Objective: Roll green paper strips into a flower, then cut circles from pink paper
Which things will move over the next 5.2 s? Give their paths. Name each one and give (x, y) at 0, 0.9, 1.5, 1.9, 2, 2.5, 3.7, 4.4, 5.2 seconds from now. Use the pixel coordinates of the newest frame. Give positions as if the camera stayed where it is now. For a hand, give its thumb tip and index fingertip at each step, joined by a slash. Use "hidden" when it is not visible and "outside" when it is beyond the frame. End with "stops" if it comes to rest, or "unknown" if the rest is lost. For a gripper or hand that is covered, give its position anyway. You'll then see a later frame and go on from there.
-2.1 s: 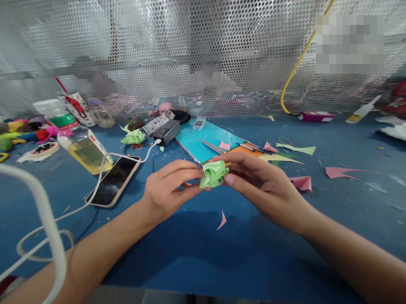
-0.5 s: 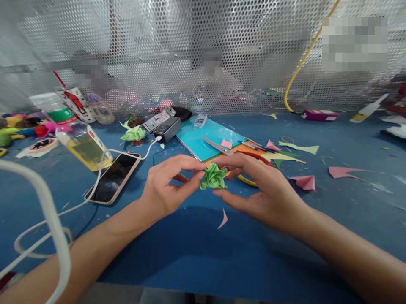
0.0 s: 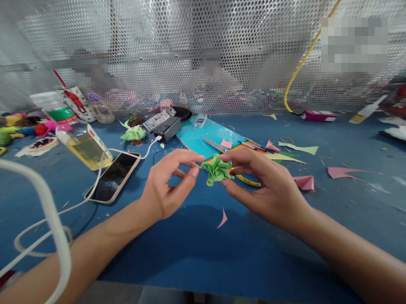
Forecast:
folded green paper flower: (216, 170) (218, 160) (208, 162) (207, 169) (208, 168) (213, 162) (213, 160) (210, 165) (213, 175)
left hand: (196, 171)/(204, 161) (206, 172)/(203, 161) (202, 164)/(202, 160) (197, 160)/(203, 162) (198, 161)/(203, 161) (203, 168)/(202, 157) (196, 171)/(201, 168) (210, 182)/(200, 172) (211, 182)/(204, 173)
right hand: (223, 178)/(219, 162) (218, 169)/(223, 148) (224, 165)/(219, 151) (224, 165)/(217, 158) (217, 174)/(215, 160) (218, 170)/(218, 158) (219, 164)/(214, 164) (218, 179)/(221, 170) (222, 179)/(218, 171)

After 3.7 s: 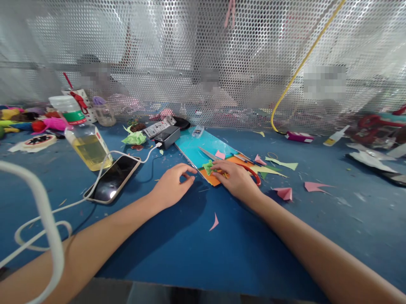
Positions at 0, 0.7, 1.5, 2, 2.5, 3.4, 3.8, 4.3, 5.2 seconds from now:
folded green paper flower: (209, 168) (207, 172) (209, 181) (208, 179) (209, 178) (209, 184) stops
left hand: (193, 177)/(198, 175) (206, 186)/(198, 177) (208, 186)/(202, 178) (204, 182)/(205, 173) (207, 180)/(207, 174) (205, 187)/(212, 175) (206, 188)/(210, 174) (204, 188)/(208, 168) (203, 186)/(202, 174)
right hand: (214, 173)/(209, 172) (213, 184)/(216, 176) (217, 184)/(214, 177) (213, 182)/(210, 178) (215, 180)/(213, 176) (217, 188)/(217, 183) (215, 191)/(216, 184) (214, 196)/(213, 183) (220, 187)/(218, 175)

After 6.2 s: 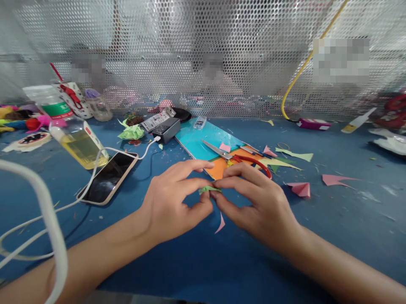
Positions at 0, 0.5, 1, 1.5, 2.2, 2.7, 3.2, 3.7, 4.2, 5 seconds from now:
folded green paper flower: (208, 191) (215, 187) (215, 186) (215, 190) (216, 198) (215, 192) (215, 193) (215, 194) (213, 195) (214, 199)
left hand: (203, 189)/(211, 189) (216, 186)/(215, 188) (213, 185)/(216, 176) (214, 188)/(216, 177) (211, 189)/(221, 182) (214, 183)/(215, 183) (213, 187)/(217, 182) (214, 187)/(217, 183) (210, 188)/(213, 191) (212, 193)/(207, 197)
right hand: (216, 188)/(213, 188) (220, 186)/(223, 195) (218, 181)/(222, 192) (215, 182)/(226, 195) (217, 188)/(223, 198) (220, 186)/(221, 195) (218, 186)/(215, 196) (219, 189)/(214, 194) (218, 188)/(214, 193) (215, 192)/(215, 200)

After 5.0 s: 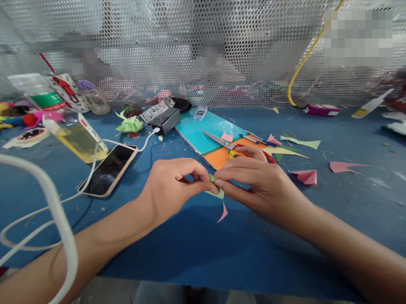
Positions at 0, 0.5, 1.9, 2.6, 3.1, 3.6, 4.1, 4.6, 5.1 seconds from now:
folded green paper flower: (215, 188) (217, 180) (210, 181) (216, 177) (215, 175) (218, 168) (217, 165) (218, 168) (222, 174)
left hand: (213, 182)/(208, 186) (213, 175)/(216, 174) (212, 187)/(210, 190) (212, 180)/(221, 180) (208, 175)/(218, 176) (210, 174)/(212, 166) (216, 178)/(211, 164) (209, 173)/(214, 170) (209, 178)/(220, 177)
right hand: (216, 181)/(216, 189) (221, 174)/(220, 183) (216, 185)/(215, 190) (223, 174)/(220, 180) (227, 175)/(220, 177) (241, 180)/(238, 186) (224, 183)/(224, 181) (228, 183)/(229, 189) (227, 188)/(234, 188)

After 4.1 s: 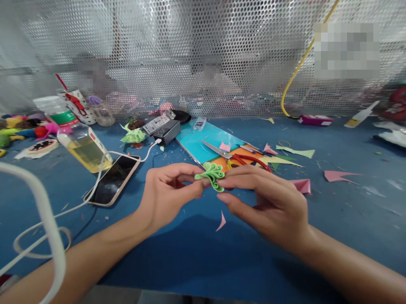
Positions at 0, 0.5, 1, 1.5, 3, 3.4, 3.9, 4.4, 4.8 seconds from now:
folded green paper flower: (213, 177) (214, 179) (217, 185) (216, 184) (219, 184) stops
left hand: (213, 188)/(208, 175) (206, 184)/(210, 181) (206, 188)/(215, 188) (206, 187)/(213, 185) (209, 190)/(215, 187) (208, 193)/(216, 190) (209, 191)/(216, 188) (212, 191)/(219, 190) (215, 192)/(221, 191)
right hand: (219, 193)/(218, 191) (222, 193)/(223, 198) (222, 197)/(227, 197) (224, 194)/(219, 187) (226, 188)/(222, 188) (228, 195)/(229, 199) (236, 194)/(238, 201) (230, 194)/(241, 195) (228, 189)/(257, 180)

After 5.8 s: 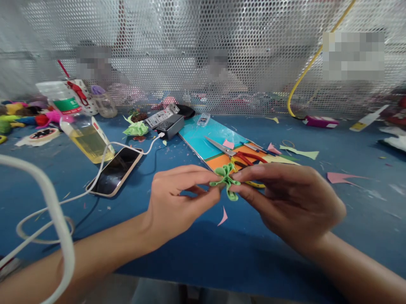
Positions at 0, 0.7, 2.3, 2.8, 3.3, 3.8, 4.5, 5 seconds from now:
folded green paper flower: (226, 180) (229, 186) (231, 193) (229, 190) stops
left hand: (217, 185)/(226, 183) (214, 186)/(224, 188) (217, 188)/(222, 190) (218, 187)/(224, 190) (217, 185)/(224, 187) (218, 186)/(223, 188) (216, 185)/(222, 187) (214, 185)/(222, 185)
right hand: (233, 187)/(245, 172) (237, 184)/(229, 167) unknown

